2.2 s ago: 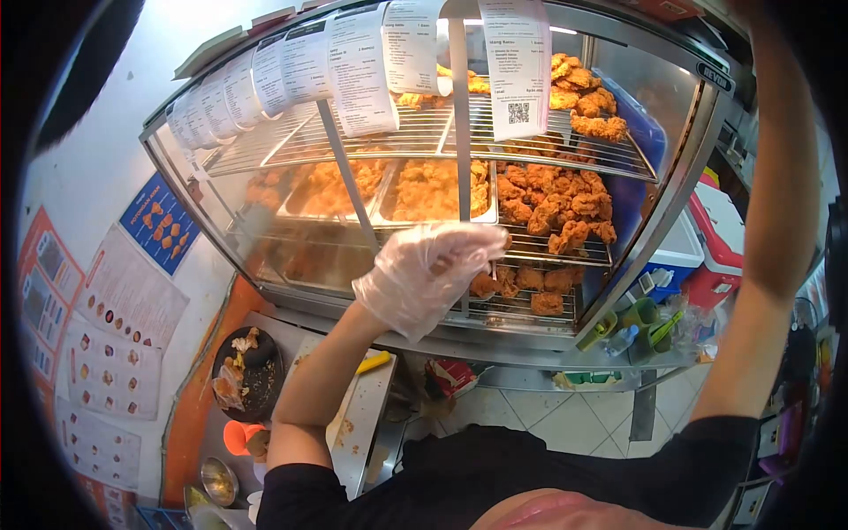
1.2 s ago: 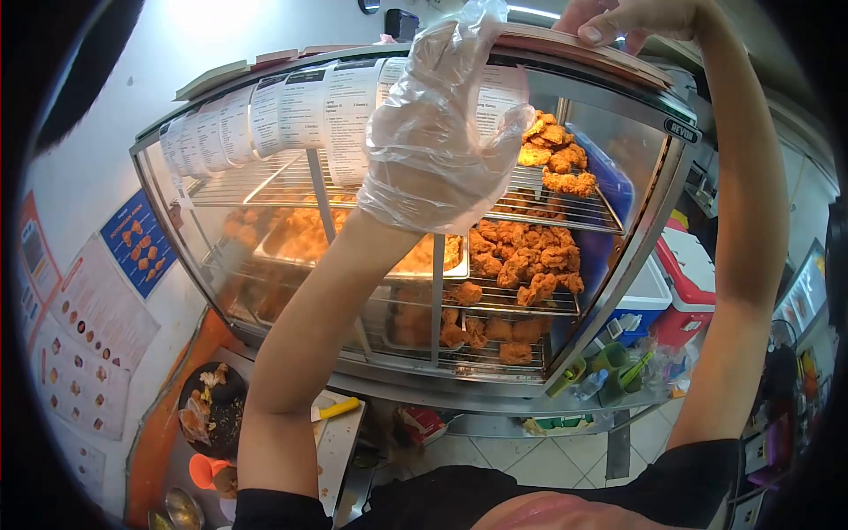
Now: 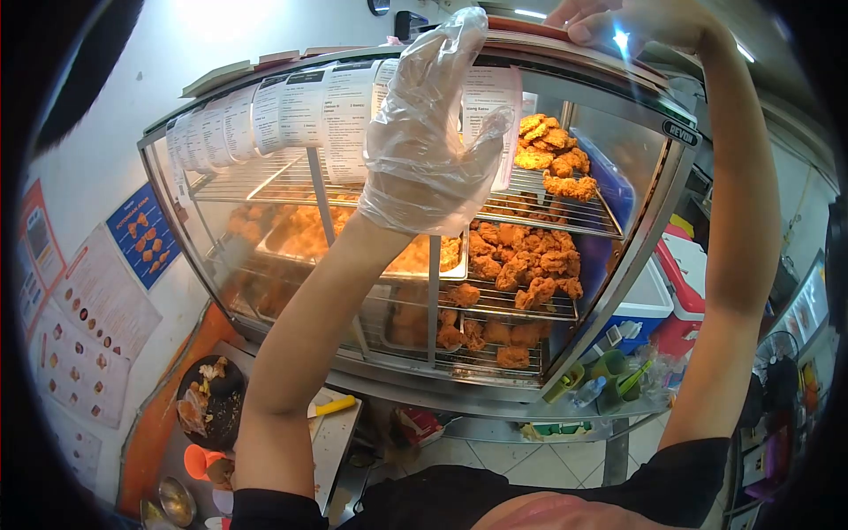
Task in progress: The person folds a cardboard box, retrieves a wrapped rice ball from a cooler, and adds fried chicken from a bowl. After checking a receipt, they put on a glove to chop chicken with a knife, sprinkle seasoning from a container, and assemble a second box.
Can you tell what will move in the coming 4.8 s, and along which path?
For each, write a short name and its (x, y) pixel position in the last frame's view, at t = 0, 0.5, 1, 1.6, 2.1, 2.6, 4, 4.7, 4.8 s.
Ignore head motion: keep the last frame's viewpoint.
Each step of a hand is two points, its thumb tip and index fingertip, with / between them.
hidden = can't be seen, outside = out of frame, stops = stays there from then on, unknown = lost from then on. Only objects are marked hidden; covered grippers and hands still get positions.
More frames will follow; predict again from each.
blue and orange cardboard box, white inside: hidden hidden (119, 308) (260, 470) (258, 472) (258, 475) (228, 447) (240, 454) (264, 436)
left hand: (500, 116)/(495, 29) (453, 37)/outside (187, 428)/(151, 395) (229, 502)/(237, 495) (232, 504)/(203, 499) (240, 510)/(214, 505) (221, 448)/(218, 433) (286, 451)/(278, 445) (300, 454)/(297, 448)
right hand: (574, 39)/(565, 25) outside (181, 425)/(182, 411) (267, 431)/(274, 408) (267, 439)/(268, 414) (281, 459)/(277, 433) (273, 452)/(268, 448) (297, 468)/(289, 430) (307, 473)/(304, 445)

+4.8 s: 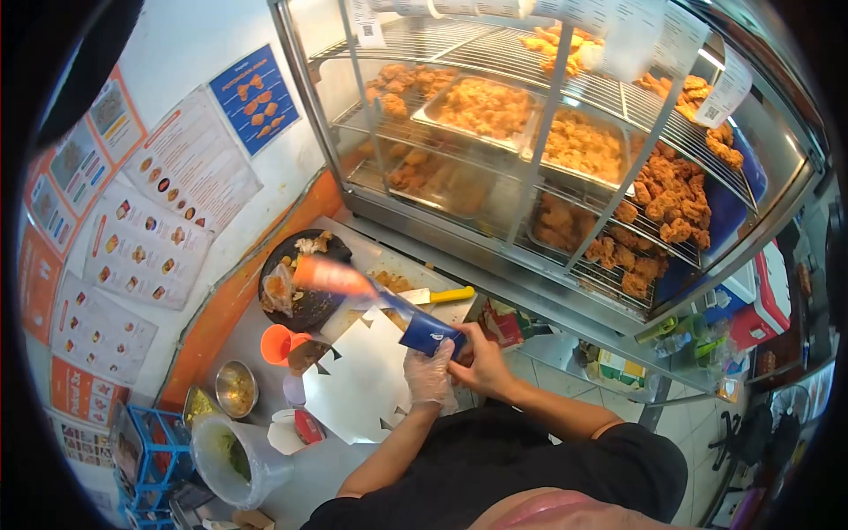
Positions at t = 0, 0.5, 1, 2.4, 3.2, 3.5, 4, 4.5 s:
blue and orange cardboard box, white inside: (404, 318) (488, 382) (491, 370) (433, 285) (479, 316) (477, 319) (478, 342) (436, 414)
left hand: (446, 341)/(440, 334) (499, 403)/(499, 381) (499, 384)/(471, 346) (447, 308)/(438, 297) (489, 305)/(482, 297) (492, 316)/(488, 312) (494, 373)/(491, 357) (447, 433)/(410, 394)
right hand: (449, 364)/(451, 332) (505, 389)/(501, 375) (515, 390)/(491, 369) (467, 333)/(465, 308) (509, 324)/(507, 310) (516, 330)/(518, 315) (510, 353)/(506, 337) (466, 405)/(438, 377)

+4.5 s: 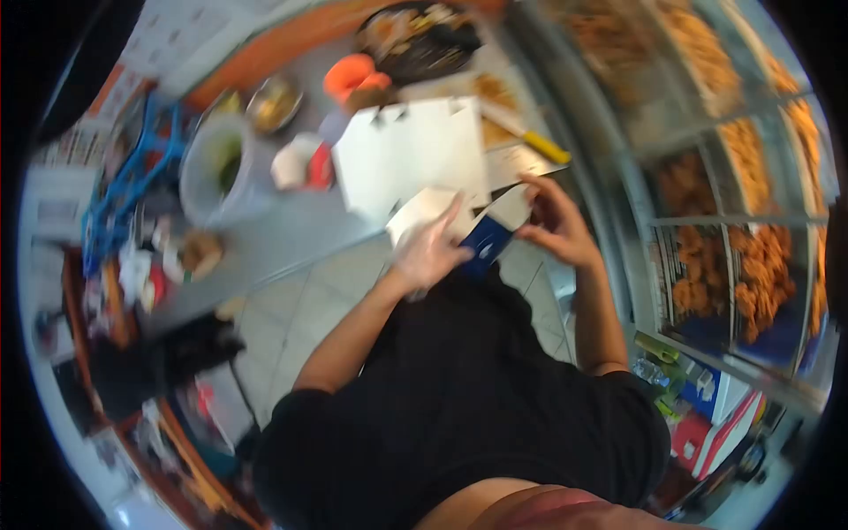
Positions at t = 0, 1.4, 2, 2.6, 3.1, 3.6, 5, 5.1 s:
blue and orange cardboard box, white inside: (470, 231) (293, 258) (250, 247) (245, 256) stops
blue and orange cardboard box, white inside: (411, 155) (411, 155) (416, 161) (407, 167) (412, 163) (429, 149) (441, 99) (441, 96)
left hand: (464, 258)/(461, 192) (304, 275)/(302, 238) (241, 267)/(244, 264) (328, 178)/(314, 185) (359, 189)/(341, 184) (386, 201)/(357, 174) (452, 82)/(445, 69) (476, 91)/(468, 81)
right hand: (514, 243)/(510, 194) (335, 232)/(327, 214) (453, 153)/(479, 141) (457, 150)/(478, 145) (464, 144)/(481, 135) (485, 129)/(501, 117) (541, 121)/(528, 101) (548, 142)/(533, 107)

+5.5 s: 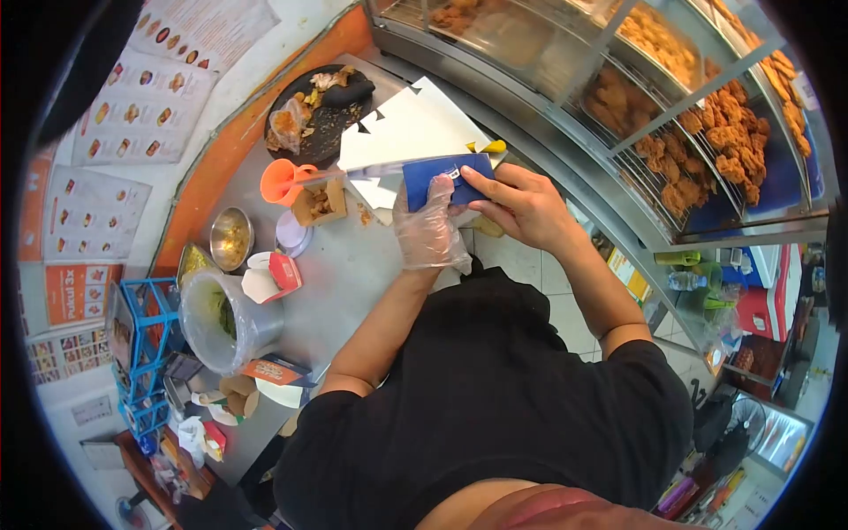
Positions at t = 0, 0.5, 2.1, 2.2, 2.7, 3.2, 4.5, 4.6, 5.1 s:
blue and orange cardboard box, white inside: (437, 182) (486, 253) (379, 181) (372, 185) (357, 234) (372, 258) (307, 316) stops
blue and orange cardboard box, white inside: (408, 130) (408, 130) (408, 130) (408, 130) (408, 130) (408, 130) (401, 144) (400, 147) (368, 165)
left hand: (441, 176)/(437, 171) (492, 269)/(497, 254) (397, 222)/(407, 195) (393, 217)/(388, 190) (350, 228)/(343, 217) (394, 282)/(394, 258) (305, 333)/(303, 333) (309, 330)/(308, 329) (328, 287)/(352, 237)
right hand: (475, 213)/(467, 156) (503, 211)/(494, 199) (479, 200)/(470, 184) (455, 231)/(438, 205) (400, 263)/(382, 248) (402, 266)/(387, 240) (442, 133)/(458, 111) (442, 132)/(458, 111) (451, 169)/(427, 155)

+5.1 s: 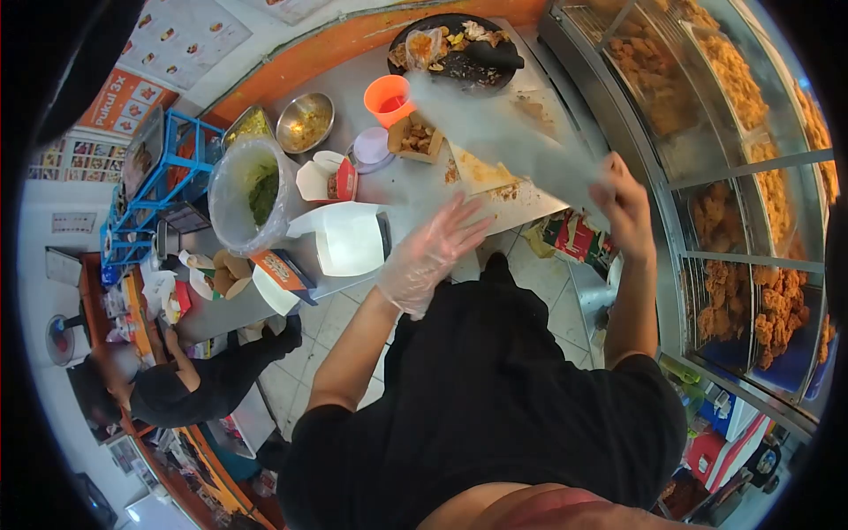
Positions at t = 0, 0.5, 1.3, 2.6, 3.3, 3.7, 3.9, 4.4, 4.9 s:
blue and orange cardboard box, white inside: (510, 139) (476, 207) (493, 203) (580, 444) (586, 466) (586, 476) (573, 466) (561, 450) (502, 393)
left hand: (437, 238)/(470, 199) (469, 213)/(468, 187) (495, 263)/(497, 243) (563, 405)/(572, 401) (581, 474)/(603, 461) (572, 491)/(592, 474) (582, 473)/(590, 463) (564, 457)/(575, 444) (497, 402)/(529, 383)
right hand: (590, 197)/(580, 171) (549, 240)/(547, 241) (506, 255)/(518, 220) (564, 492)/(592, 481) (557, 510)/(571, 505) (554, 510)/(569, 510) (547, 499)/(566, 501) (546, 475)/(557, 476) (509, 423)/(519, 410)

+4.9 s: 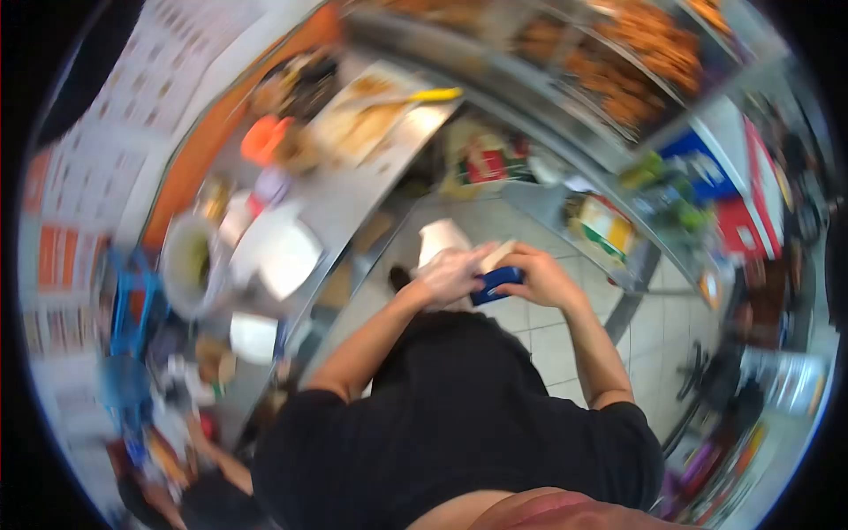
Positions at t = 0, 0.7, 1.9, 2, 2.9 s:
blue and orange cardboard box, white inside: (474, 269) (336, 191) (321, 195) stops
left hand: (479, 285)/(492, 245) (298, 232)/(289, 222) (473, 119)/(477, 111) (482, 116)/(486, 106) (284, 192)/(274, 194)
right hand: (503, 290)/(499, 269) (350, 241)/(339, 221) unknown

